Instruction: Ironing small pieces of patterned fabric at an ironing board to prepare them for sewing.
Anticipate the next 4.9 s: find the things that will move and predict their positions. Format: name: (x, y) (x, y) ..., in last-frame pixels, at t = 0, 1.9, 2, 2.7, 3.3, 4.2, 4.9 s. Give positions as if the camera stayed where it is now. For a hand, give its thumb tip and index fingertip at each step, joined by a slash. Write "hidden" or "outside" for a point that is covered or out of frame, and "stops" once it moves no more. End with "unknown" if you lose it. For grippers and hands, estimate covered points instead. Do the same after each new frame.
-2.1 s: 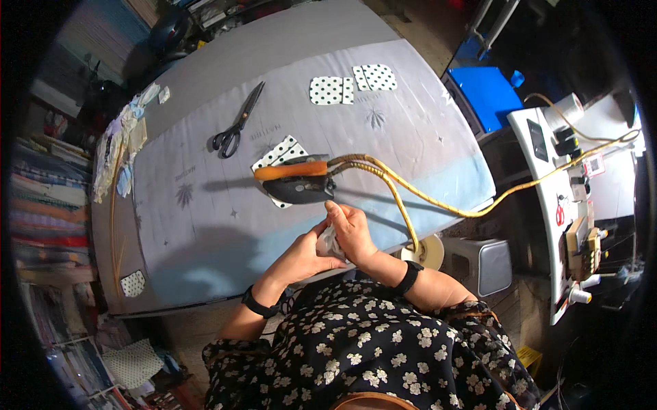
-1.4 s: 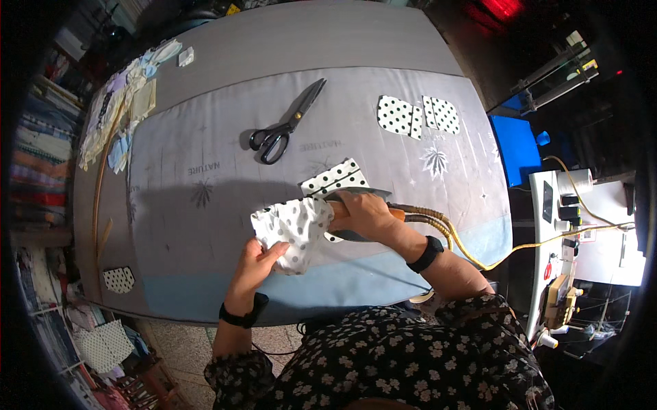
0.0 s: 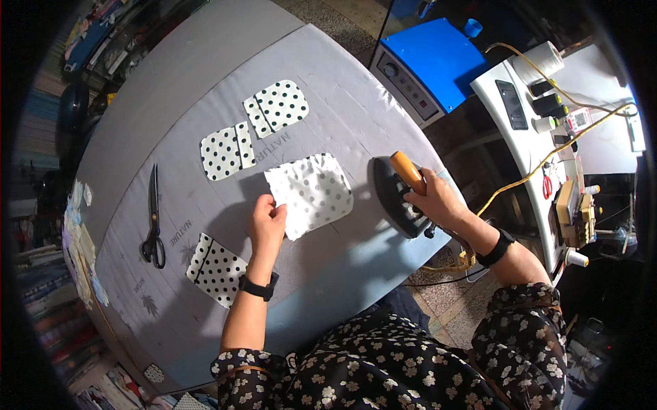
black steam iron with orange handle: (400, 192) (318, 165) (317, 165) (314, 170) (312, 170) (308, 171) (313, 170)
polka-dot fabric pocket piece, pale reverse side: (310, 194) (302, 203) stops
left hand: (288, 207)/(280, 204) (263, 191)/(266, 179) (264, 191)/(267, 180) (267, 184)/(263, 182) (262, 185)/(259, 181) (260, 189)/(256, 184) (267, 187)/(264, 186)
right hand: (408, 197)/(422, 181) (334, 164)/(328, 141) (332, 165)/(327, 141) (335, 172)/(321, 145) (330, 170)/(317, 147) (329, 170)/(309, 144) (341, 168)/(312, 139)

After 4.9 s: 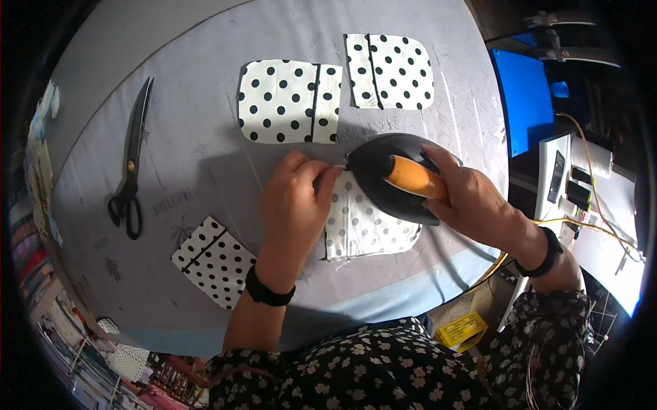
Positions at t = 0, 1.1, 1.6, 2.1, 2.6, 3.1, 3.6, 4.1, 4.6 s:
black steam iron with orange handle: (402, 178) (383, 181) (377, 178) (382, 193) (387, 190) stops
polka-dot fabric pocket piece with black piping: (216, 261) (216, 261) (216, 261) (216, 261) (216, 261) (225, 259) (243, 296) (280, 293) (283, 296)
left hand: (331, 175)/(327, 171) (320, 197)/(318, 184) (269, 287)/(267, 280) (252, 325)/(245, 320) (219, 292)/(224, 283) (240, 273)/(240, 262) (221, 293)/(225, 290) (255, 311)/(245, 287) (241, 292)/(236, 289)
right hand: (440, 198)/(430, 148) (414, 195)/(402, 168) (400, 176)/(394, 164) (401, 183)/(401, 134) (296, 285)/(299, 265) (282, 282)/(277, 274) (294, 297)/(290, 292) (345, 290)/(348, 278) (296, 323)/(299, 306)

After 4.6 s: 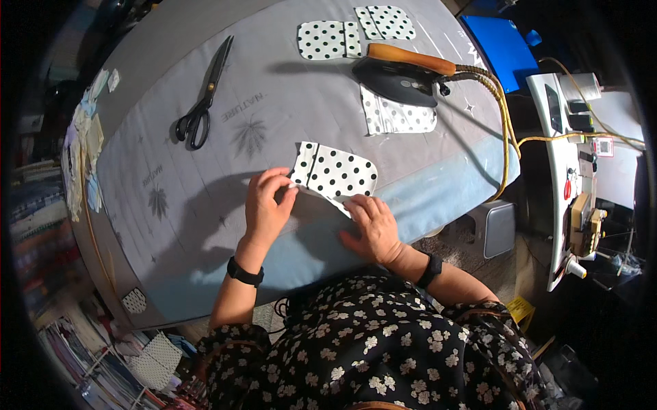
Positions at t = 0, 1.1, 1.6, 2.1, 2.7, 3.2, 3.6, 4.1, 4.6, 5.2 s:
polka-dot fabric pocket piece with black piping: (335, 176) (334, 172) (334, 172) (334, 171) (317, 188) (326, 185) (293, 164) stops
left hand: (293, 190)/(289, 184) (299, 157)/(293, 158) (300, 158)/(293, 157) (300, 159)/(294, 152) (264, 194)/(271, 199) (287, 183)/(288, 188) (248, 169)/(238, 159) (309, 235)/(285, 200) (338, 189)/(327, 151) (344, 173)/(315, 135)
right hand: (346, 232)/(349, 203) (362, 200)/(366, 208) (363, 201)/(368, 209) (365, 202)/(369, 207) (349, 169)/(349, 162) (330, 143)/(335, 141) (341, 139)/(338, 135) (344, 221)/(339, 187) (332, 132)/(332, 137) (318, 122)/(330, 134)

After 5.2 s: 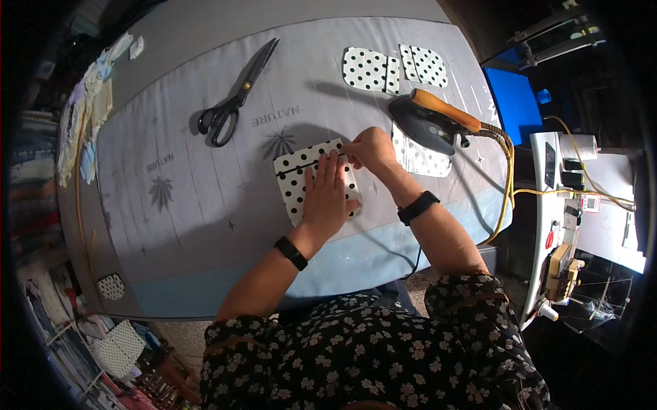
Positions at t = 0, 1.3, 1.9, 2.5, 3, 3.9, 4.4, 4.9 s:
left hand: (359, 200)/(340, 159) (360, 208)/(348, 155) (326, 152)/(332, 141) (328, 153)/(325, 149) (327, 157)/(328, 151) (330, 160)/(335, 152) (331, 157)/(330, 155) (329, 151)/(325, 147)
right hand: (344, 147)/(354, 161) (342, 143)/(347, 147) (360, 177)/(361, 172) (341, 168)/(347, 161) (340, 164)/(344, 157) (339, 164)/(342, 161) (338, 164)/(340, 163) (350, 184)/(345, 167)

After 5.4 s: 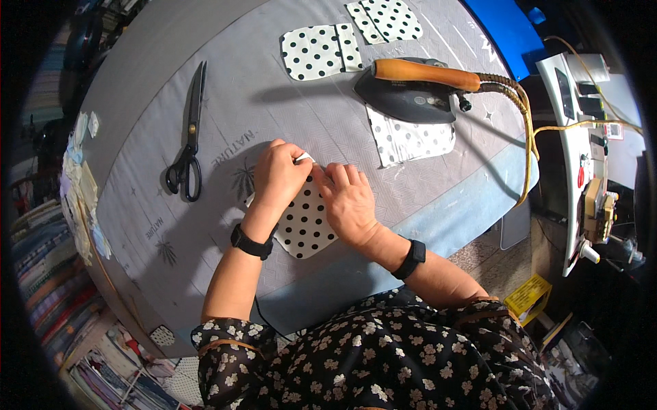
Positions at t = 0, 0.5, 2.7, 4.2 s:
black steam iron with orange handle: (411, 89) (411, 89) (426, 220) (304, 163)
left hand: (306, 160)/(299, 159) (299, 172)/(301, 160) (292, 178)/(310, 160) (258, 203)/(259, 198)
right hand: (327, 194)/(317, 164) (324, 189)/(320, 163) (437, 230)/(429, 190) (321, 153)/(317, 131)

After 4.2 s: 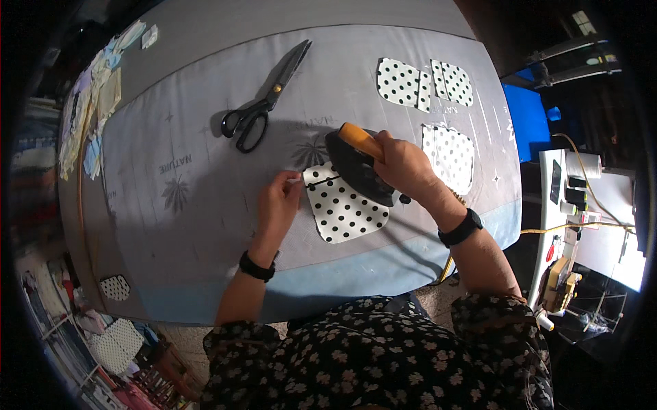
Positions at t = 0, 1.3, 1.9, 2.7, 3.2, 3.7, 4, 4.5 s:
black steam iron with orange handle: (361, 162) (354, 152) (354, 152) (354, 152) (354, 152) (347, 156) (357, 168) (356, 177)
left hand: (300, 182)/(300, 178) (320, 189)/(322, 183) (310, 177)/(310, 170) (308, 177)/(304, 174) (304, 174)/(304, 171) (306, 175)/(303, 164) stops
right hand: (379, 159)/(381, 141) (331, 189)/(322, 188) (312, 206)/(307, 192) (314, 206)/(308, 194) (352, 172)/(351, 154) (365, 156)/(369, 138) (375, 174)/(371, 145) (371, 183)/(366, 150)

